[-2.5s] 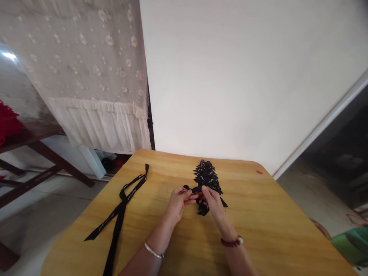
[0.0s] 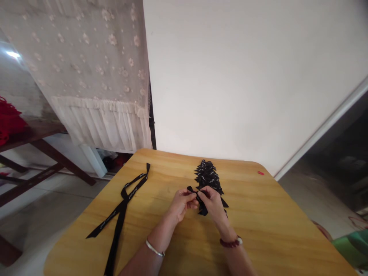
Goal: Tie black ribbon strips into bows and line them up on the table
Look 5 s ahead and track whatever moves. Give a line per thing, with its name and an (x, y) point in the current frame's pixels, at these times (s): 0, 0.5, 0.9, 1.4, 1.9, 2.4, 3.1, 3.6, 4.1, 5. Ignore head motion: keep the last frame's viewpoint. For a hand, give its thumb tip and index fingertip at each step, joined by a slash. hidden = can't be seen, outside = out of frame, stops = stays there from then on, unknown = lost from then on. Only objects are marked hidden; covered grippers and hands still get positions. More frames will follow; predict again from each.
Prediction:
black ribbon bow: (195, 192) (193, 189) (192, 190) (198, 195) (200, 200) (198, 194) (196, 194) (197, 191) (202, 187) (195, 188)
left hand: (199, 194)/(195, 195) (193, 189)/(190, 192) (192, 189)/(188, 192) (197, 194)/(194, 196) (204, 207)/(202, 208) (198, 194)/(195, 196) (197, 191)/(194, 195) (193, 188)/(194, 196) (196, 190)/(198, 187) (194, 189)/(193, 193)
right hand: (198, 190)/(199, 195) (197, 191)/(198, 199) (196, 195)/(198, 202) (206, 186)/(202, 192) (198, 195)/(199, 200) (208, 185)/(201, 191) (198, 192)/(199, 198) (200, 191)/(200, 196) (204, 188)/(204, 190) (213, 186)/(209, 183)

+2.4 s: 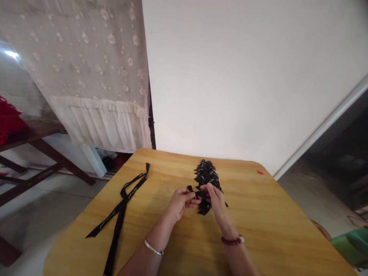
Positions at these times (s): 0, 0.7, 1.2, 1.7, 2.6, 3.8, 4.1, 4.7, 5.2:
black ribbon bow: (197, 193) (196, 194) (196, 191) (202, 187) (194, 188) (195, 191) stops
left hand: (198, 194)/(195, 195) (196, 191)/(194, 195) (192, 187)/(194, 195) (196, 190)/(197, 186) (193, 189)/(193, 192) (197, 193)/(195, 191) (195, 190)/(193, 193) (196, 194)/(193, 195) (196, 193)/(192, 196)
right hand: (207, 184)/(201, 190) (197, 191)/(198, 197) (199, 190)/(200, 195) (204, 188)/(203, 189) (212, 185)/(208, 183) (198, 191)/(199, 196) (204, 186)/(202, 193) (203, 193)/(198, 191) (200, 192)/(201, 194)

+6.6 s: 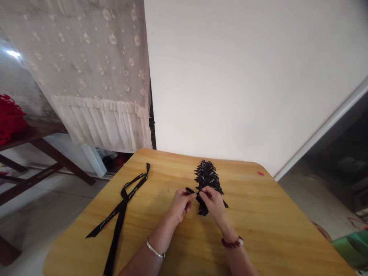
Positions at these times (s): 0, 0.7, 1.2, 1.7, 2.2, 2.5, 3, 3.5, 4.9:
left hand: (198, 194)/(195, 196) (198, 193)/(195, 198) (198, 192)/(194, 198) (199, 195)/(197, 195) (191, 187)/(192, 188) (200, 196)/(198, 194) (198, 194)/(196, 196) (198, 194)/(196, 195) (192, 187)/(192, 193)
right hand: (200, 191)/(202, 198) (200, 191)/(203, 198) (201, 191)/(203, 198) (210, 185)/(204, 192) (204, 188)/(208, 196) (200, 189)/(203, 197) (206, 186)/(204, 196) (200, 190)/(203, 198) (200, 191)/(205, 198)

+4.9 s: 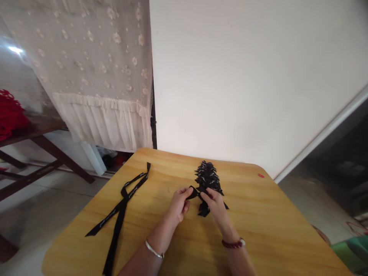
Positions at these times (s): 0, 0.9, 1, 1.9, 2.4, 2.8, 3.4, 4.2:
left hand: (193, 188)/(192, 193) (199, 196)/(196, 196) (198, 196)/(195, 196) (193, 191)/(190, 192) (193, 192)/(194, 193) (194, 190)/(195, 192) (199, 197)/(197, 197) (201, 199)/(199, 196)
right hand: (201, 192)/(206, 199) (200, 192)/(201, 198) (199, 192)/(201, 200) (203, 190)/(200, 194) (203, 195)/(199, 191) (202, 191)/(201, 191) (201, 191)/(204, 199) (201, 191)/(201, 196)

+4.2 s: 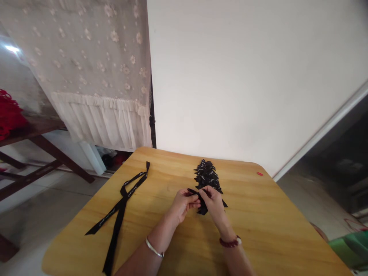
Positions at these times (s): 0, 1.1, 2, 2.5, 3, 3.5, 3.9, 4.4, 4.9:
left hand: (200, 197)/(198, 194) (199, 195)/(196, 193) (194, 190)/(194, 188) (188, 186)/(187, 185) (197, 196)/(194, 193) (197, 194)/(195, 193) (193, 190)/(191, 188) stops

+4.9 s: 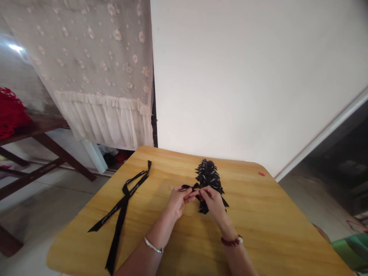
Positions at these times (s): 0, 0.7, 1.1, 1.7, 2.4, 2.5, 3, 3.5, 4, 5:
left hand: (193, 189)/(192, 188) (198, 194)/(195, 192) (195, 191)/(193, 191) (197, 194)/(196, 191) (198, 194)/(194, 191) (199, 195)/(195, 192) (199, 196)/(198, 193) (199, 196)/(198, 193) (201, 198)/(199, 194) (198, 194)/(196, 194)
right hand: (199, 190)/(201, 197) (204, 187)/(207, 197) (202, 193)/(199, 188) (202, 189)/(201, 191) (207, 185)/(205, 199) (203, 187)/(204, 200) (202, 188)/(205, 196) (202, 187)/(205, 199) (202, 188)/(205, 198) (202, 189)/(202, 194)

